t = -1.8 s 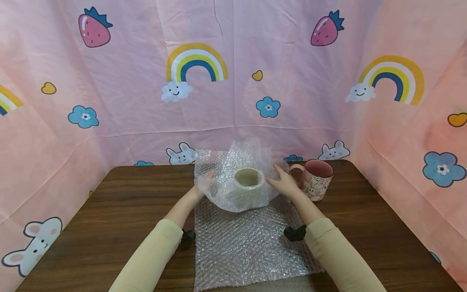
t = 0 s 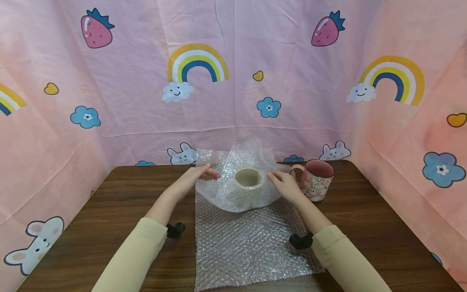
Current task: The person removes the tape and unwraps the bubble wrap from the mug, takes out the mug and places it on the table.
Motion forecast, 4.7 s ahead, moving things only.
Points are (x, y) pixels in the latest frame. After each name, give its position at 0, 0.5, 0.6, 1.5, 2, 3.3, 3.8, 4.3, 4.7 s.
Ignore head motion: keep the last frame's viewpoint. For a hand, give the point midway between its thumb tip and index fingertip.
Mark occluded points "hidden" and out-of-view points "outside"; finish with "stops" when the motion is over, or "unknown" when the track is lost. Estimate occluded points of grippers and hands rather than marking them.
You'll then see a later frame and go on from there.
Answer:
clear bubble wrap sheet: (242, 184) (242, 184) (242, 185) (242, 187) (243, 188) (246, 190) (248, 194) (248, 201) (248, 204)
left hand: (207, 170) (215, 181) (217, 185) (216, 194) (215, 195) (213, 204) (213, 210) (213, 214) (214, 218)
right hand: (261, 172) (260, 171) (260, 171) (264, 175) (269, 177) (281, 188) (279, 191) (274, 204) (273, 211)

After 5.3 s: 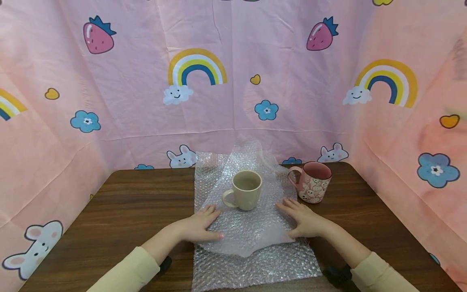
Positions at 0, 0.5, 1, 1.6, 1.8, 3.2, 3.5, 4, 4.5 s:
right hand: (273, 219) (271, 222) (271, 224) (271, 225) (271, 224) (253, 187) (250, 185) (248, 186) (245, 186)

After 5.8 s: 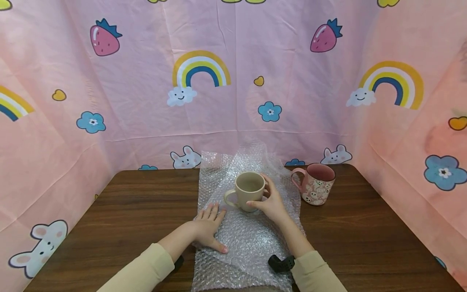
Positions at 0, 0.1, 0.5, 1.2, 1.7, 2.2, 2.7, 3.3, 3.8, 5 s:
cream ceramic mug: (250, 191) (249, 192) (249, 192) (256, 190) (261, 190) (270, 191) (280, 192) (298, 193) (307, 196) (320, 204)
right hand: (247, 187) (247, 187) (247, 188) (253, 187) (258, 187) (267, 189) (278, 191) (295, 192) (305, 196) (318, 204)

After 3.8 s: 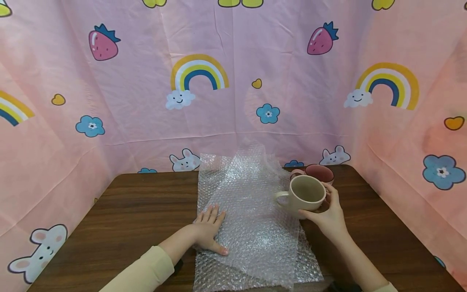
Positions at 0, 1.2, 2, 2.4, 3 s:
cream ceramic mug: (306, 197) (319, 205) stops
right hand: (304, 197) (317, 205) (320, 205) stops

